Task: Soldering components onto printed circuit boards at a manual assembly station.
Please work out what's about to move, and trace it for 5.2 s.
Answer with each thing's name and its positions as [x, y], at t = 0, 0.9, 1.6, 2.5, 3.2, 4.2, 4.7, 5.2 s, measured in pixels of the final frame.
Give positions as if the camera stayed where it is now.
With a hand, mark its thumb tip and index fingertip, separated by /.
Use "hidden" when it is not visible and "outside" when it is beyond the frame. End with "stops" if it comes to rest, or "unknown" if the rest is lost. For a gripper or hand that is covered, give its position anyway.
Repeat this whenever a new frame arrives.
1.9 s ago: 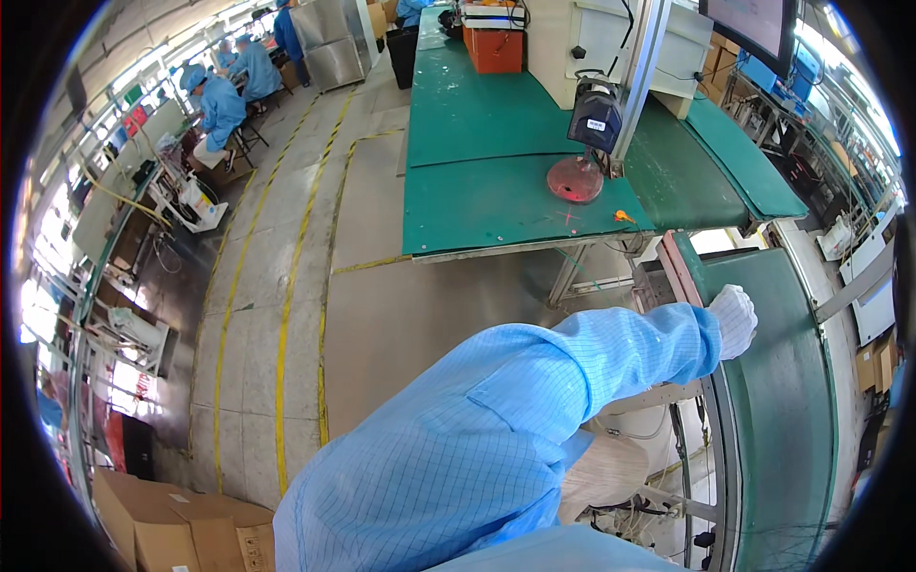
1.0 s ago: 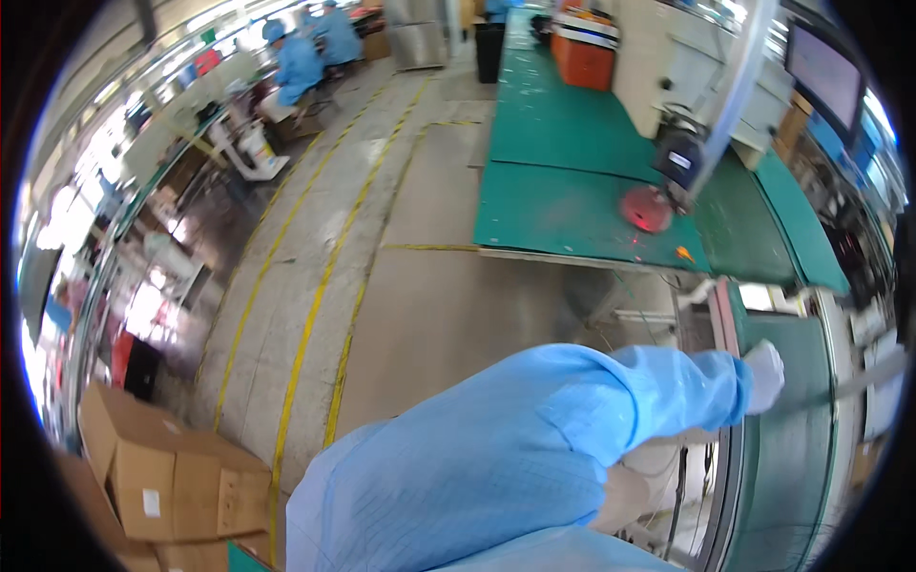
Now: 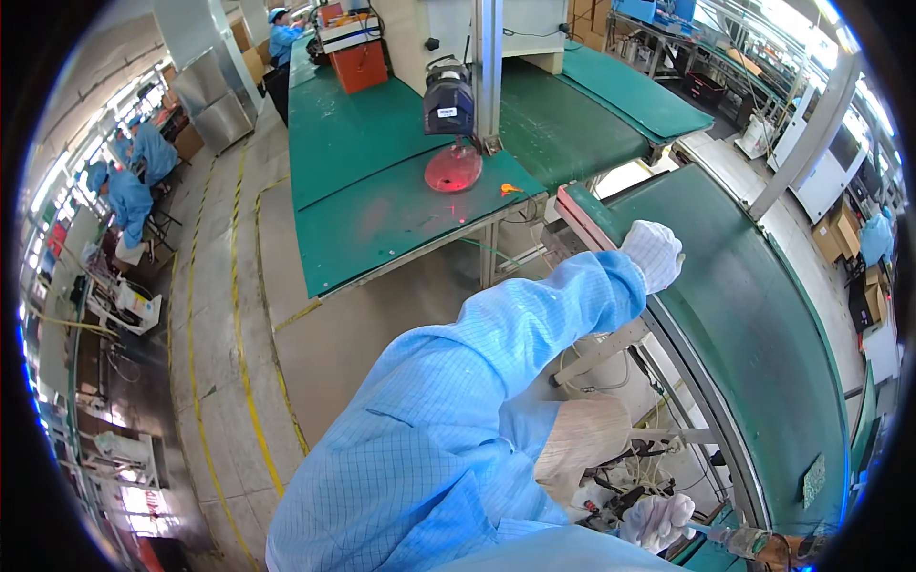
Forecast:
orange glue dispenser with blue nozzle: [773, 548] [764, 561] [761, 566] [761, 567] [751, 567] [756, 561] stops
right hand: [691, 507]/[675, 521] [692, 541]/[687, 538] [696, 538]/[690, 533] [686, 541]/[678, 533] [666, 545]/[660, 545] [671, 556]/[662, 534] [678, 549]/[669, 533] [682, 536]/[667, 532]

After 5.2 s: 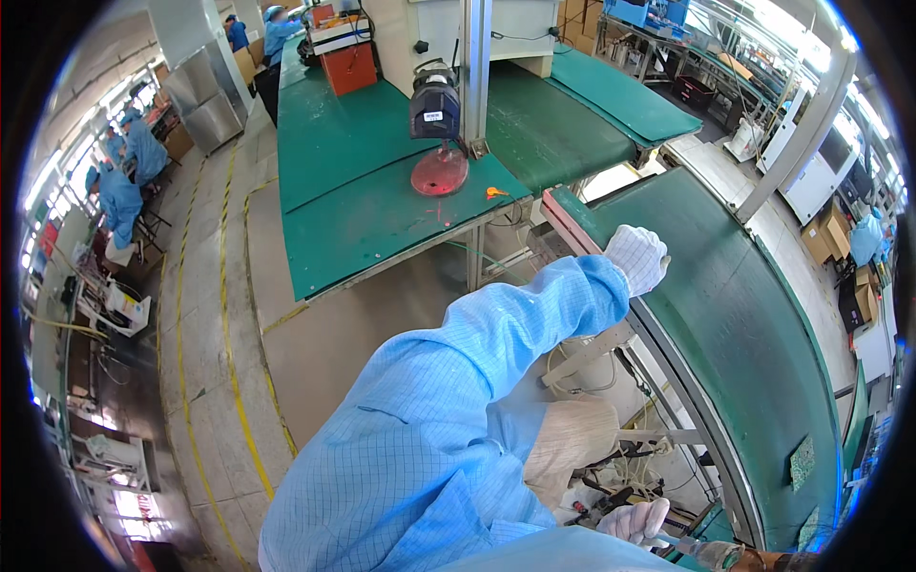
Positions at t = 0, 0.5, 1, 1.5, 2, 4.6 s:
orange glue dispenser with blue nozzle: [750, 561] [778, 537] [780, 522] [759, 547] [753, 549] [774, 532]
right hand: [670, 536]/[655, 532] [660, 512]/[661, 501] [686, 506]/[689, 500] [674, 497]/[674, 484] [674, 501]/[671, 481] [689, 495]/[679, 503]

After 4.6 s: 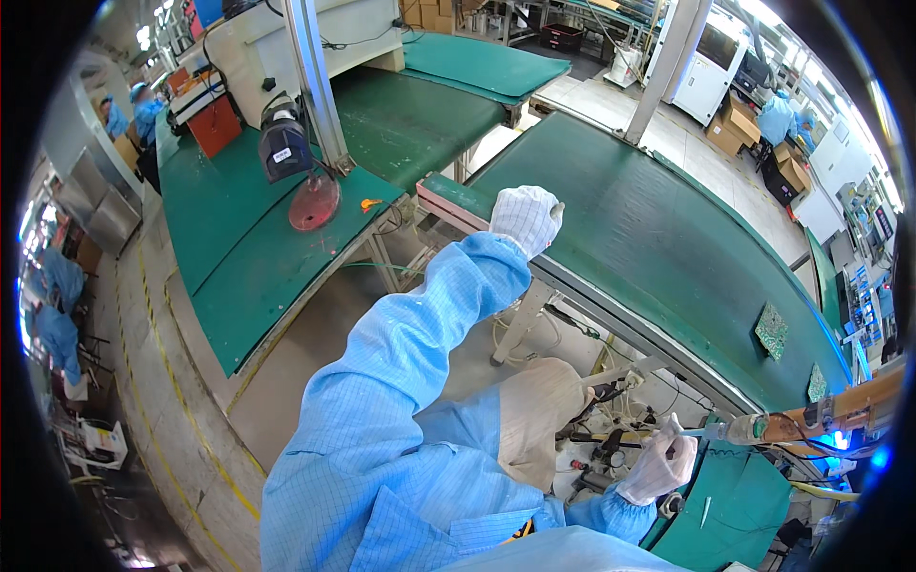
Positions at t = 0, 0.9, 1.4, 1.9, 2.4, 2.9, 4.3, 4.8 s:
orange glue dispenser with blue nozzle: [781, 426] [779, 429] [781, 434] [773, 438] [779, 442] [773, 460] [775, 450] [776, 447]
right hand: [674, 422]/[667, 433] [669, 429]/[665, 433] [677, 426]/[683, 410] [655, 426]/[657, 415] [693, 431]/[676, 420] [691, 455]/[677, 456] [693, 431]/[659, 460] [690, 426]/[666, 462]

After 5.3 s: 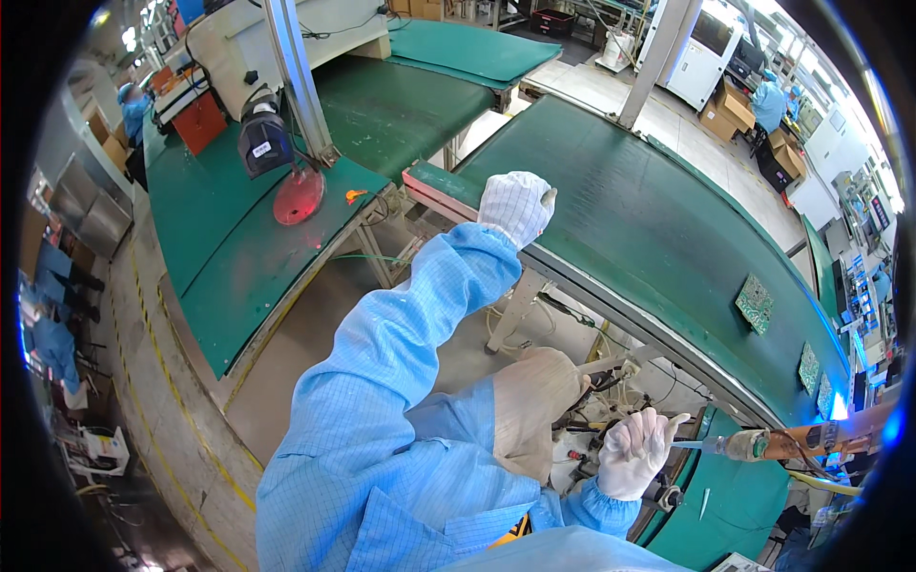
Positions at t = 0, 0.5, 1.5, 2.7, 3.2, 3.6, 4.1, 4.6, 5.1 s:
orange glue dispenser with blue nozzle: [780, 443] [770, 461] [767, 466] [767, 455] [771, 446] [777, 437] [770, 445] stops
right hand: [679, 418]/[658, 447] [668, 442]/[653, 448] [661, 451]/[637, 448] [660, 438]/[640, 436] [656, 440]/[639, 433] [667, 423]/[654, 413] [661, 438]/[666, 420] [654, 433]/[659, 419] [642, 428]/[653, 417]

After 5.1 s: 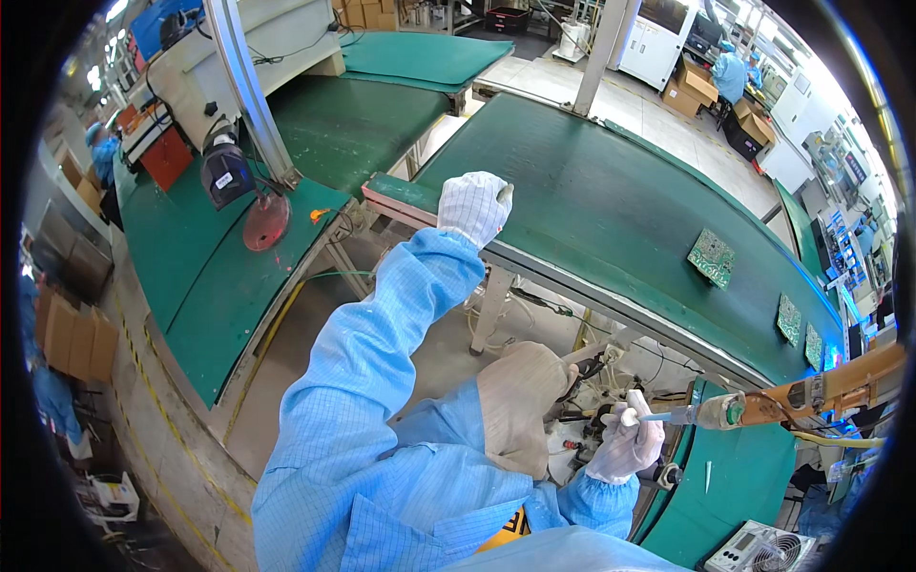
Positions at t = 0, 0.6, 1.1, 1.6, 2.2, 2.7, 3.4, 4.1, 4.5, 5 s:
orange glue dispenser with blue nozzle: [761, 408] [757, 419] [753, 415] [757, 413] [750, 433] [756, 448] [751, 424] [756, 414] [747, 422] [746, 425]
right hand: [628, 411]/[637, 398] [631, 415]/[625, 397] [623, 410]/[624, 394] [631, 419]/[619, 395] [618, 424]/[607, 430] [663, 460]/[635, 461] [637, 440]/[629, 424] [640, 426]/[627, 417] [617, 420]/[618, 416] [617, 427]/[614, 424]

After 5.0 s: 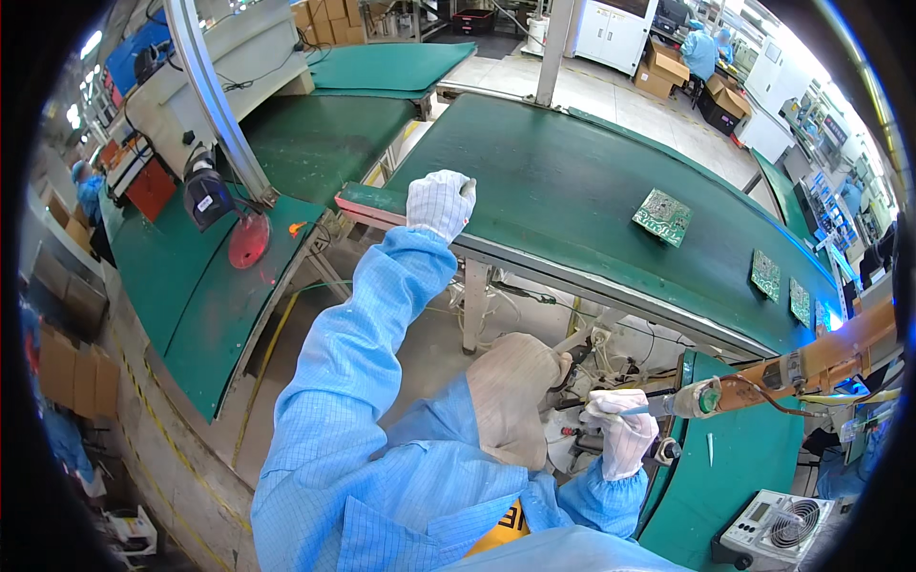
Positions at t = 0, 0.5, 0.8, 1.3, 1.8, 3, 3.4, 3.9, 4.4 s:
orange glue dispenser with blue nozzle: [739, 390] [742, 411] [739, 416] [743, 411] [727, 468] [687, 325] [723, 342] [770, 316] [764, 306]
green and cream circuit board: [663, 216] [663, 216] [663, 216] [663, 216] [663, 216] hidden [569, 233] [274, 328] [226, 305]
left hand: [471, 185]/[464, 188] [472, 185]/[465, 186] [473, 185]/[465, 188] [472, 184]/[464, 186] [473, 185]/[464, 187] [604, 173]/[610, 172] [486, 220]/[502, 205] [330, 306]/[337, 273] [250, 289]/[258, 274]
right hand: [603, 405]/[600, 402] [610, 426]/[603, 430] [610, 428]/[598, 436] [628, 430]/[606, 444] [624, 475]/[601, 486] [624, 410]/[640, 398] [619, 417]/[623, 400] [767, 389]/[751, 322] [748, 303]/[739, 259]

